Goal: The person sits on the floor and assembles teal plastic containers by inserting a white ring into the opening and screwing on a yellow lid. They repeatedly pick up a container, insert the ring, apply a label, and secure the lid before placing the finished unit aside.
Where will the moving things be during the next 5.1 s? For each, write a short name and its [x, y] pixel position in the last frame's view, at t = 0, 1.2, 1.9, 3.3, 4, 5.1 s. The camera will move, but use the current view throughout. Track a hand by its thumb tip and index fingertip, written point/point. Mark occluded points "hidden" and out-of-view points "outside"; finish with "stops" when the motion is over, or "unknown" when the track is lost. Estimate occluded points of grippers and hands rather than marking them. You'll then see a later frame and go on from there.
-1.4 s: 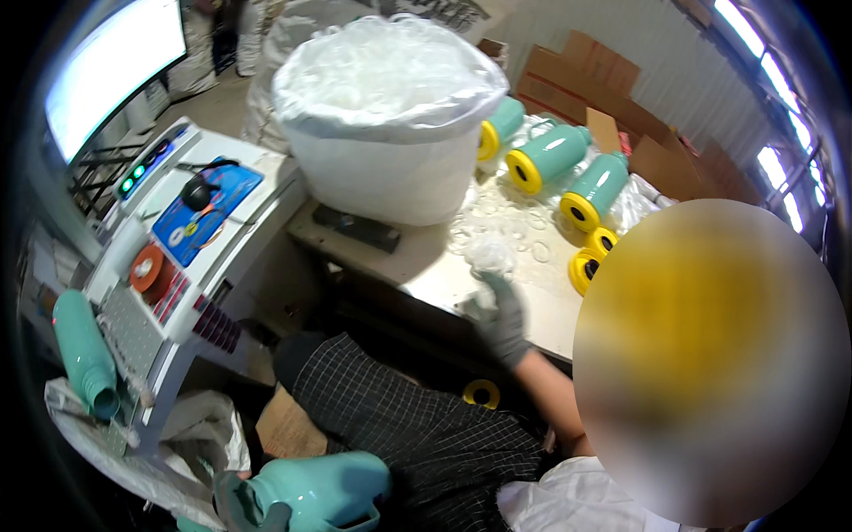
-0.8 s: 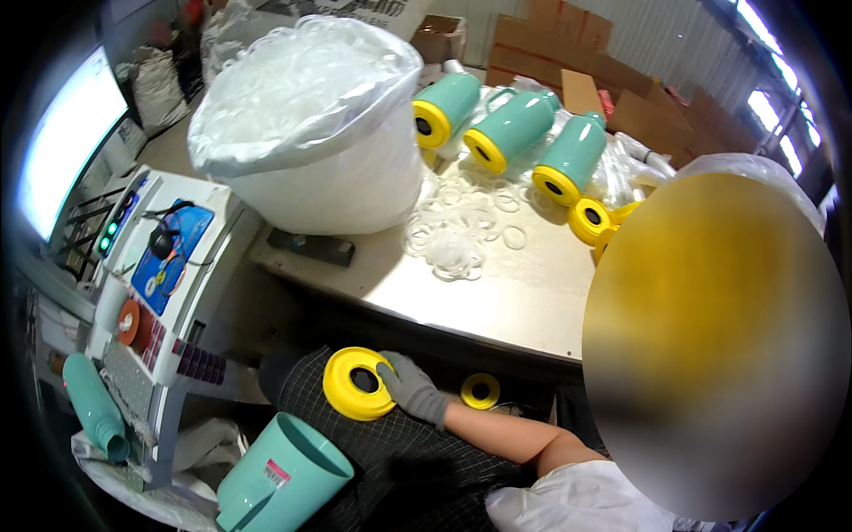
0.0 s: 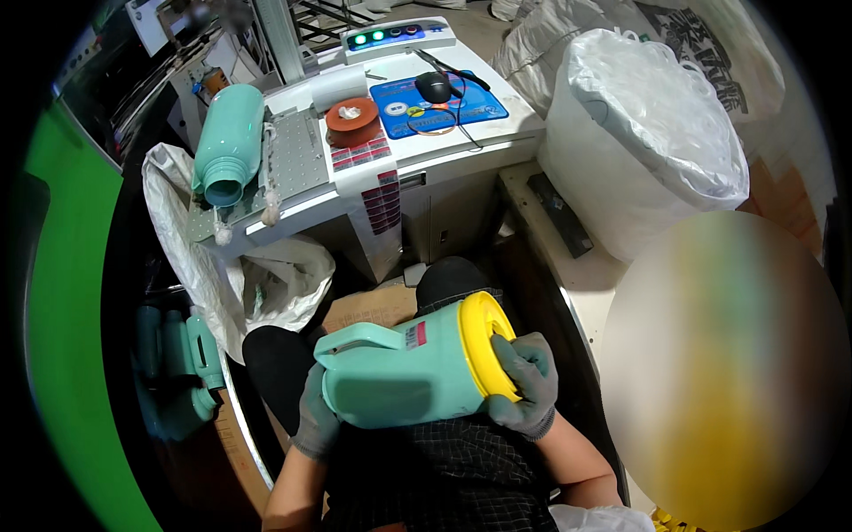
teal plastic container: [399, 372] [431, 353] [460, 385] [775, 343] stops
yellow lid with black center: [489, 348] [552, 337] [597, 413] hidden [765, 330] hidden
yellow lid with black center: [534, 425] [534, 425] [534, 425] [534, 425] [556, 426] hidden
left hand: [340, 375]/[345, 355] [328, 345]/[331, 326] [331, 333]/[346, 323] [352, 373]/[357, 355] [385, 361]/[385, 347] [213, 368]/[202, 371]
right hand: [475, 406]/[493, 344] [546, 392]/[550, 337] [645, 352]/[611, 269] [480, 418]/[490, 418] [548, 461]/[556, 452] [386, 368]/[372, 348]

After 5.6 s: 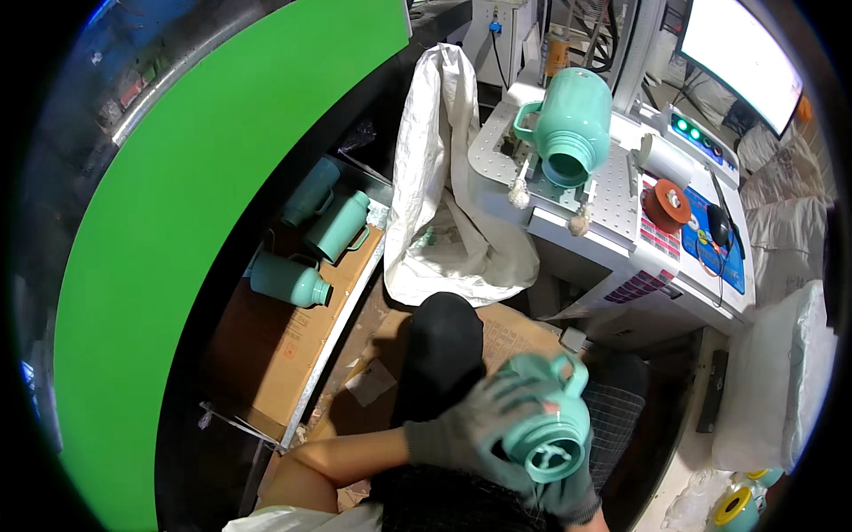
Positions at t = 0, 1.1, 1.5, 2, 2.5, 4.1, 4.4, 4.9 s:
teal plastic container: [543, 415] [555, 425] [529, 429] [544, 433] [554, 423] [569, 426] [577, 426] [565, 440]
white sealing ring: hidden hidden hidden hidden [696, 484] [579, 416] hidden hidden
left hand: [518, 471]/[543, 401] [562, 490]/[605, 449] [564, 481]/[596, 430] [541, 483]/[571, 433] [541, 436]/[578, 390] [550, 456]/[574, 438] [566, 420]/[576, 410] [565, 417]/[572, 410]
right hand: [590, 416]/[540, 409] [549, 477]/[555, 464] [551, 486]/[559, 475] [545, 316]/[581, 277] [684, 478]/[689, 477] [544, 474]/[569, 444] [540, 460]/[565, 447] [539, 461]/[560, 452]

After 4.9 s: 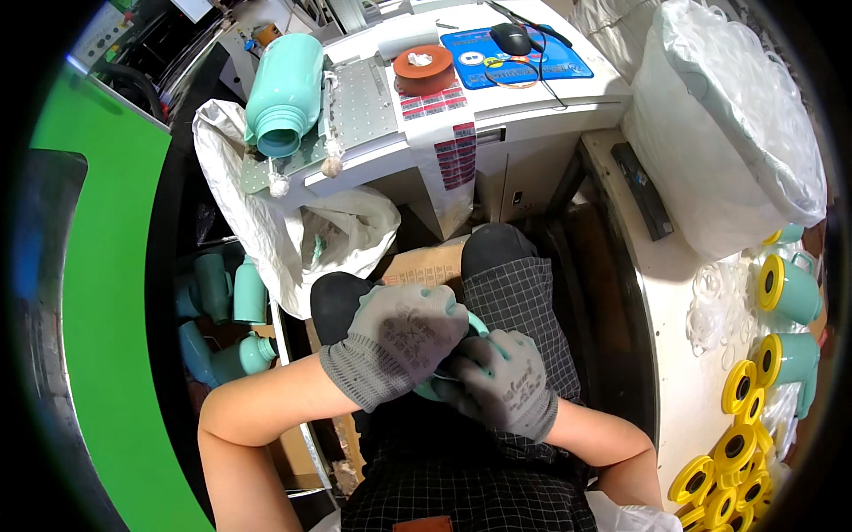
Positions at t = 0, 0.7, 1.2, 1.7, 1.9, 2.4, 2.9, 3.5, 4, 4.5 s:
teal plastic container: [455, 356] [566, 343] [575, 292] [568, 286] [568, 291] [555, 292] [550, 206] [299, 82] [279, 94] [284, 90]
teal plastic container: [285, 90] [285, 90] [285, 90] [285, 90] [285, 90] [285, 90] [270, 91] [378, 381] [407, 377] [420, 367]
red barcode label: hidden hidden hidden [436, 156] [469, 215] [513, 261] [511, 153] hidden hidden hidden
left hand: [439, 335]/[439, 325] [464, 244]/[445, 207] [444, 153]/[415, 125] [443, 169]/[435, 158] [457, 222]/[458, 219] [502, 254]/[508, 266] [294, 163]/[294, 125] [412, 375]/[379, 319] [396, 373]/[378, 314] [382, 347]/[374, 287]
right hand: [444, 390]/[456, 372] [652, 374]/[620, 356] [604, 391]/[655, 331] [571, 389]/[634, 338] [561, 394]/[624, 345] [544, 394]/[618, 341] [578, 326]/[651, 246] [302, 156]/[273, 106] [303, 200]/[290, 147] [714, 387]/[722, 388]

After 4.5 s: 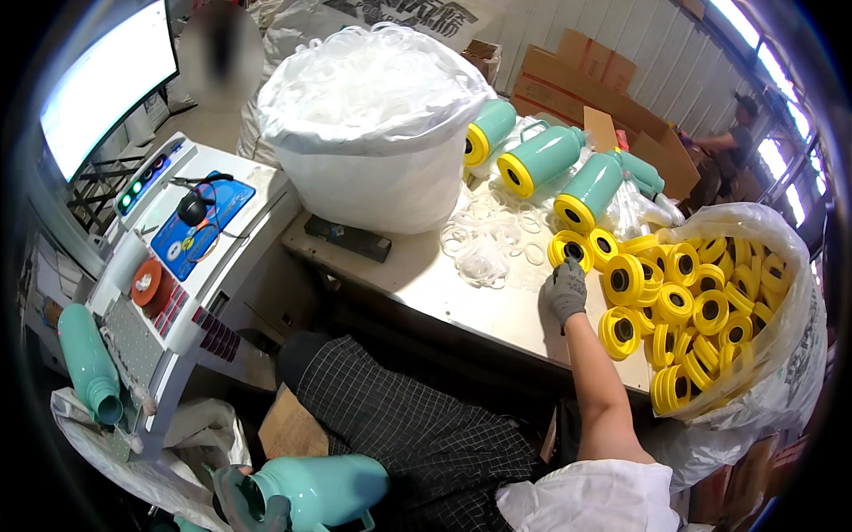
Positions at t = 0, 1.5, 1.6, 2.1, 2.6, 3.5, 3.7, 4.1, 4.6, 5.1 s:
teal plastic container: [317, 492] [314, 463] [312, 466] [361, 414] hidden hidden hidden [642, 204] stops
teal plastic container: outside outside outside outside outside outside hidden [310, 493] [267, 495] [279, 497]
yellow lid with black center: [570, 251] [312, 417] [310, 422] [401, 313] hidden hidden hidden [621, 181] stops
teal plastic spoked scrap: hidden hidden hidden hidden hidden outside outside outside [398, 425] hidden
left hand: [283, 501]/[238, 468] [287, 491]/[293, 470] [285, 495]/[290, 475] [309, 521]/[227, 484] [279, 465]/[231, 461] outside outside [399, 469]/[339, 432] [332, 474]/[280, 447] [343, 504]/[288, 481]
right hand: [549, 277]/[556, 269] [389, 454]/[359, 404] [386, 451]/[359, 403] [431, 315]/[415, 312] [560, 239]/[565, 222] [311, 397]/[305, 401] [288, 504]/[274, 499] [398, 476]/[377, 464] [381, 437]/[375, 427] [270, 433]/[259, 417]

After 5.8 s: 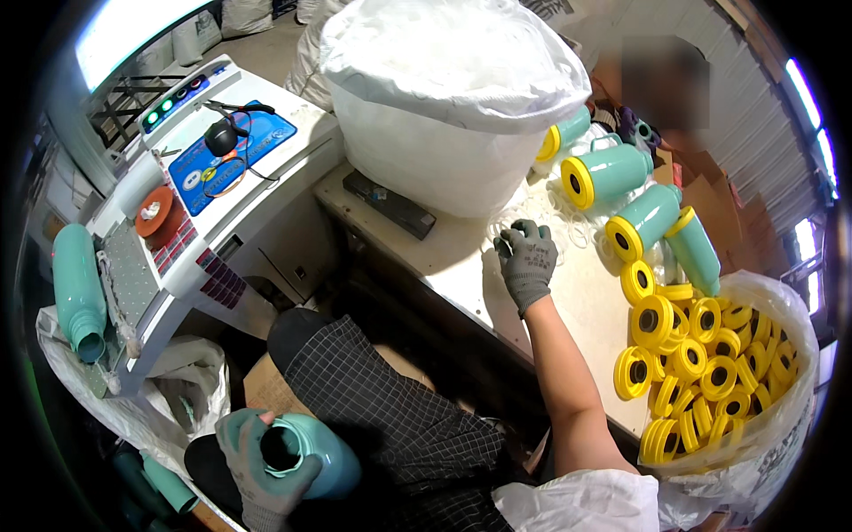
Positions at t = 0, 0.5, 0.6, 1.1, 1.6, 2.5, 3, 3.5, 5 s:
teal plastic container: [79, 289] [79, 289] [79, 289] [79, 289] [79, 289] [79, 289] [79, 289] [79, 289] [119, 252]
teal plastic container: [310, 456] [292, 471] [288, 472] [273, 463] [268, 478] [352, 346] [333, 334] [325, 344] hidden
white sealing ring: [513, 233] [432, 309] [410, 329] [280, 438] [296, 474] hidden hidden hidden hidden
left hand: [307, 463]/[261, 415] [313, 469]/[292, 466] [316, 473]/[299, 468] [316, 476]/[288, 460] [273, 458]/[264, 446] [217, 290]/[198, 272] [203, 255]/[193, 247] [211, 289]/[202, 280] [239, 528]/[165, 510]
right hand: [497, 242]/[501, 237] [290, 444]/[269, 418] [304, 471]/[280, 448] [324, 496]/[299, 468] [309, 489]/[303, 471] [462, 376]/[461, 331] [413, 405]/[442, 327] [407, 415]/[432, 345] [151, 328]/[93, 307]

